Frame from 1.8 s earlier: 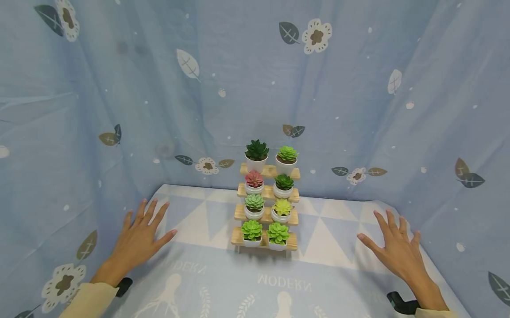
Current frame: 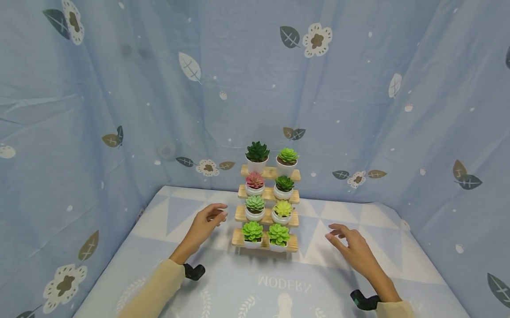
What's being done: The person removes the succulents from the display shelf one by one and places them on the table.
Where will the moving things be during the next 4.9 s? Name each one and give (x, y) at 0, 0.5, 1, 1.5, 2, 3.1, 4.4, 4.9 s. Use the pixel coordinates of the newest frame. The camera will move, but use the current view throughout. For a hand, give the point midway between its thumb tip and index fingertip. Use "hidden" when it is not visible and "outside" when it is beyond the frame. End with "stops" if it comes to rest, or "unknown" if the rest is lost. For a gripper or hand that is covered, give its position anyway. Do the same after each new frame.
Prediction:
green succulent in white square pot: (279, 237) (279, 237) (279, 237) (279, 237) (278, 237) (279, 237) (300, 235) (312, 226)
left hand: (224, 210) (233, 209) (237, 210) stops
right hand: (327, 231) (312, 230) (297, 234) (286, 236) (283, 238) (280, 238) (301, 235) (313, 228)

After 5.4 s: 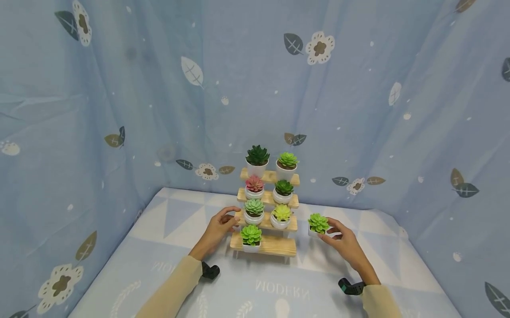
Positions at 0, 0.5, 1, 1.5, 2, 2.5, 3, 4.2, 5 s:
green succulent in white square pot: (318, 225) (322, 218) stops
right hand: (319, 226) (324, 219) (324, 217) (323, 216) (322, 216) (329, 212) (323, 212) (299, 227) (286, 238)

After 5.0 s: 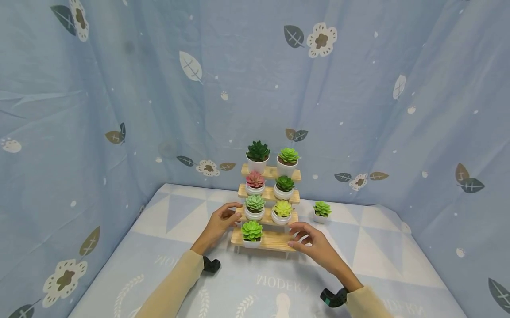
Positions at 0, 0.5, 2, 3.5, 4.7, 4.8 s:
green succulent in white square pot: (252, 233) (252, 233) (252, 233) (259, 237) (294, 235) (297, 234)
right hand: (287, 235) (276, 235) (252, 233) (260, 239) (295, 235) (298, 235)

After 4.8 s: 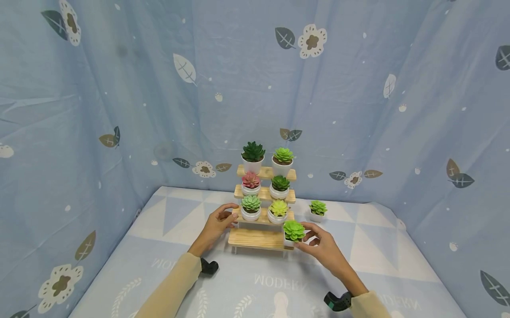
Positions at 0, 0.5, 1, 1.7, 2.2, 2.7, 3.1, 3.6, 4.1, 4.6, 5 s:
green succulent in white square pot: (293, 233) (305, 229) (314, 226) (324, 219) (333, 217) (336, 215) stops
right hand: (294, 233) (307, 230) (317, 226) (327, 220) (336, 218) (338, 216) (339, 216) (340, 215) (343, 214) (342, 202) (325, 199)

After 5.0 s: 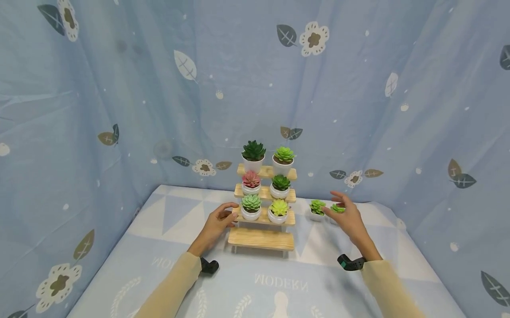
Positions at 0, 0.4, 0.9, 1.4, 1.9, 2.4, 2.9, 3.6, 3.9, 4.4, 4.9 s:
yellow-green succulent in round white pot: (278, 210) (278, 210) (278, 210) (278, 210) (279, 211) (279, 210) (280, 211) (285, 210) (289, 210) (294, 210) (302, 211)
right hand: (326, 199) (307, 203) (291, 210) (281, 209) (277, 208) (276, 209) (277, 210) (282, 208) (285, 208) (291, 209) (300, 209)

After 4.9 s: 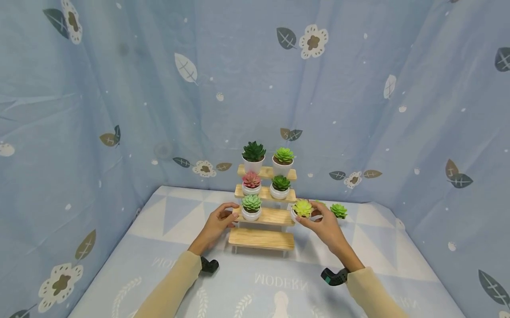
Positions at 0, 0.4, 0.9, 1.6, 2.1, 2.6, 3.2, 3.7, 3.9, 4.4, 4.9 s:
yellow-green succulent in round white pot: (302, 211) (305, 211) (313, 217) (318, 220) (320, 223) (321, 226) stops
right hand: (300, 209) (303, 209) (312, 216) (317, 219) (317, 222) (320, 224) (320, 227) (322, 223) (323, 217) (312, 211) (295, 215)

